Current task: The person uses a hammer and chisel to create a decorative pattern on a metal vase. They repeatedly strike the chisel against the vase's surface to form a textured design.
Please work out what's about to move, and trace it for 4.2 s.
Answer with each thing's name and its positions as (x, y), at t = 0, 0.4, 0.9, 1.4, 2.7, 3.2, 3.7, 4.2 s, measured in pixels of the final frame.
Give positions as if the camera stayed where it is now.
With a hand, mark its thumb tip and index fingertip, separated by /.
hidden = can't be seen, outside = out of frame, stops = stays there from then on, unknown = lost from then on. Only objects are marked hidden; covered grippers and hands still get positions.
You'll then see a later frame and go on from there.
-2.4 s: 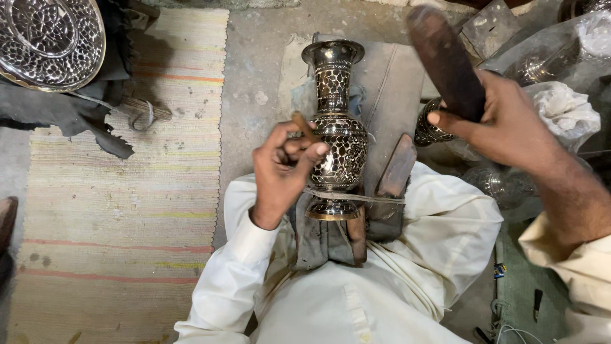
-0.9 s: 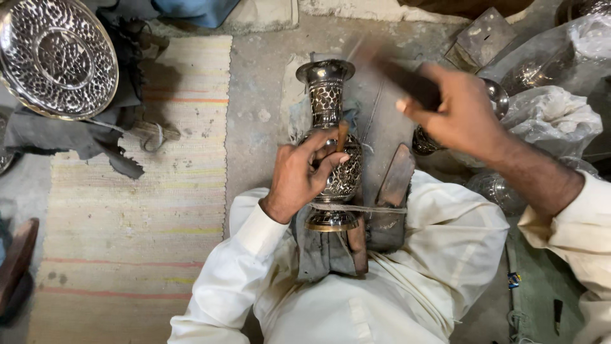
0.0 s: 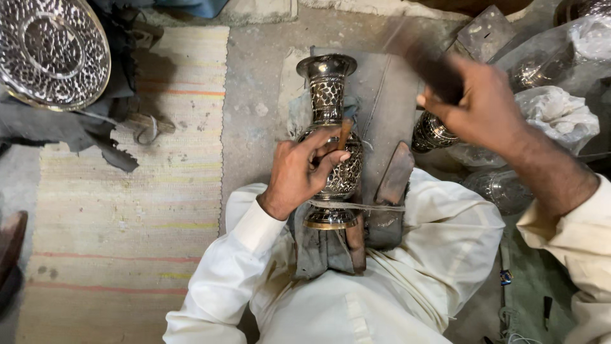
dark wooden mallet stick: (443, 78) (451, 114) (419, 139) (435, 104) (440, 107) (457, 97) (464, 97) (453, 81)
small brown-handled chisel: (343, 140) (327, 136) (336, 125) (344, 130) (349, 130) (351, 129) (355, 129) (348, 124)
left hand: (346, 152)/(340, 126) (334, 149)/(327, 129) (342, 146)/(338, 118) (348, 147)/(341, 119) (351, 146)/(345, 117) (352, 145)/(349, 117) (354, 145)/(353, 117) (353, 138)/(344, 110)
right hand: (425, 107)/(431, 88) (438, 130)/(430, 111) (408, 161)/(400, 146) (424, 118)/(425, 87) (435, 114)/(441, 97) (442, 120)/(452, 103) (446, 128)/(454, 108) (449, 104)/(449, 82)

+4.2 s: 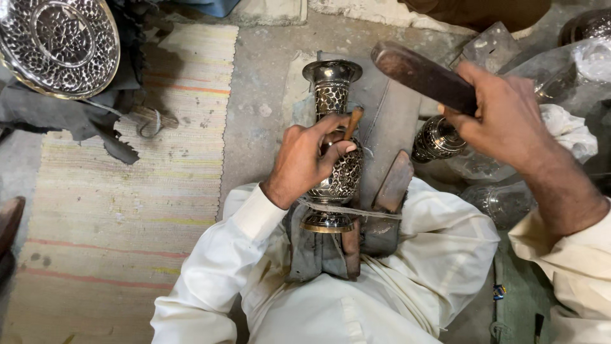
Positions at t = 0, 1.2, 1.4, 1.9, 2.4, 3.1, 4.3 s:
dark wooden mallet stick: (456, 94) (423, 98) (422, 84) (448, 68) (437, 71) (463, 80) (431, 136)
small brown-handled chisel: (350, 129) (325, 141) (325, 144) (324, 138) (328, 143) (330, 141) (362, 134)
left hand: (355, 144)/(348, 115) (341, 147)/(321, 140) (339, 148)/(321, 140) (338, 147)/(321, 135) (341, 145)/(324, 130) (341, 145)/(327, 128) (357, 151)/(363, 124)
right hand: (451, 116)/(452, 94) (413, 109)/(412, 83) (421, 96)/(411, 68) (436, 89)/(416, 61) (432, 92)/(422, 62) (444, 94)/(433, 69) (415, 165)/(418, 151)

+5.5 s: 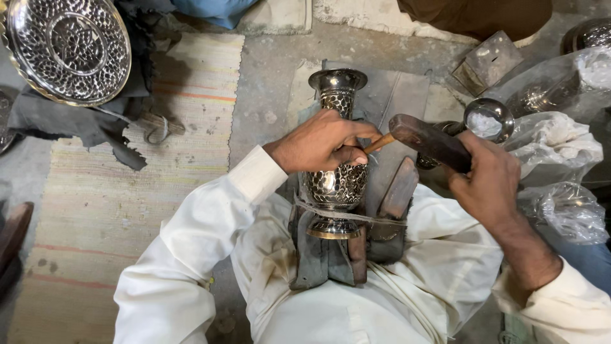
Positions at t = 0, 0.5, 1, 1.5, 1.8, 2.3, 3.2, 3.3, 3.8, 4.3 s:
dark wooden mallet stick: (449, 153) (461, 147) (470, 142) (425, 194) (402, 210) (440, 151) (460, 142) (452, 144) (485, 129) (450, 156)
small brown-handled chisel: (374, 146) (376, 143) (378, 144) (343, 113) (373, 136) (376, 137) (378, 139) stops
left hand: (367, 165)/(379, 138) (369, 161)/(379, 137) (371, 163)/(382, 137) (348, 135)/(350, 114) (369, 158)/(378, 127) (370, 157)/(378, 130) (370, 159)/(382, 134) (367, 160)/(380, 134) (367, 162)/(384, 134) (368, 161)/(385, 137)
right hand: (445, 162)/(455, 146) (451, 160)/(466, 146) (447, 160)/(456, 140) (412, 202)/(407, 190) (390, 216)/(383, 207) (430, 162)/(441, 149) (440, 152)/(451, 138) (442, 153)/(451, 142) (442, 155)/(452, 151) (449, 170)/(455, 150)

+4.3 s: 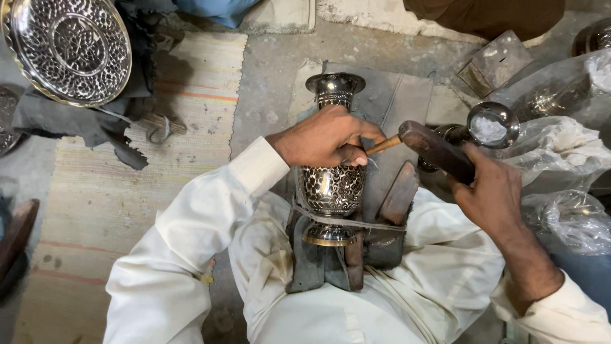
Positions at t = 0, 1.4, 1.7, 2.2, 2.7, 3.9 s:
dark wooden mallet stick: (453, 161) (451, 142) (475, 133) (458, 148) (472, 147) (467, 115)
small brown-handled chisel: (378, 148) (370, 142) (372, 142) (370, 147) (372, 146) (354, 138)
left hand: (368, 165)/(385, 141) (365, 161)/(371, 136) (365, 161)/(373, 136) (365, 164)/(378, 137) (362, 163)/(376, 140) (349, 156)/(354, 129)
right hand: (451, 174)/(458, 154) (442, 149)/(455, 139) (451, 151)/(463, 140) (456, 157)/(467, 146) (457, 162)/(466, 145) (429, 143)/(441, 131)

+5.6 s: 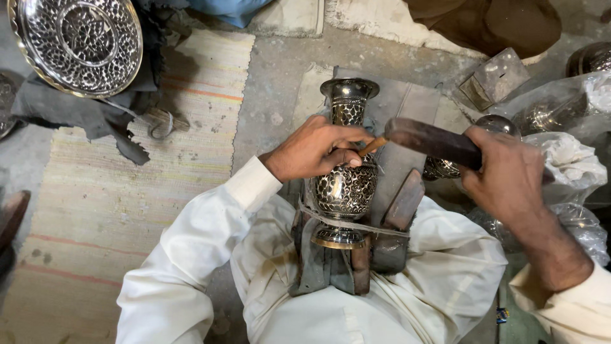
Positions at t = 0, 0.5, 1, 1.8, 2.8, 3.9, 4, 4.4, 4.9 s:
dark wooden mallet stick: (462, 150) (464, 147) (480, 118) (474, 124) (472, 144) (395, 168) (398, 165) (389, 176) (415, 155)
small brown-handled chisel: (369, 148) (371, 142) (357, 146) (361, 149) (357, 148) (301, 121) (302, 120) (318, 122) (327, 143)
left hand: (360, 160)/(371, 137) (362, 158)/(374, 131) (350, 161)/(363, 133) (346, 159)/(363, 137) (348, 155)/(365, 132) (304, 115)/(307, 105) (304, 115)/(307, 105) (324, 123)/(322, 111) (340, 156)/(330, 137)
right hand: (465, 162)/(470, 144) (464, 160)/(467, 136) (445, 136)/(459, 133) (461, 146)/(468, 121) (469, 153)/(477, 129) (366, 187)/(376, 167) (367, 187)/(377, 168) (369, 186)/(372, 182) (401, 169)/(393, 154)

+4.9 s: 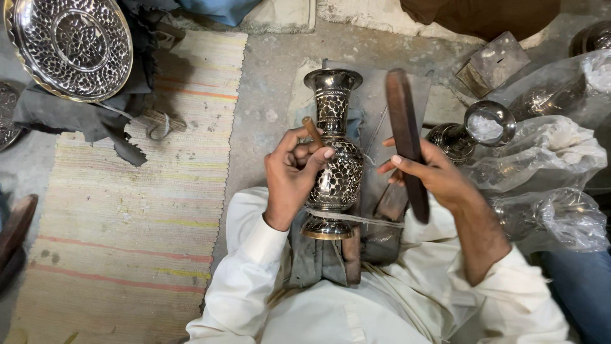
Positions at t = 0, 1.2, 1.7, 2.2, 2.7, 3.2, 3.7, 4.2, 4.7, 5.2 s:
dark wooden mallet stick: (408, 145) (417, 114) (427, 69) (438, 89) (456, 84) (438, 73) (448, 107) (445, 100) (436, 109) (444, 90)
small brown-handled chisel: (316, 137) (332, 137) (332, 138) (334, 139) (333, 141) (336, 138) (314, 129) (350, 138) (345, 136) (346, 134)
left hand: (329, 149)/(319, 130) (340, 151)/(330, 126) (345, 151)/(331, 128) (346, 150)/(331, 131) (345, 150)/(329, 132) (345, 150)/(330, 129) (334, 143)/(321, 126) (356, 155)/(349, 127) (352, 152)/(344, 125) (351, 152)/(343, 126)
right hand: (393, 159)/(385, 145) (401, 141)/(405, 109) (403, 89)/(414, 53) (428, 110)/(405, 71) (435, 109)/(421, 70) (441, 108)/(430, 75) (444, 129)/(439, 96) (429, 122)/(437, 106) (430, 115)/(434, 101) (430, 117)/(432, 98)

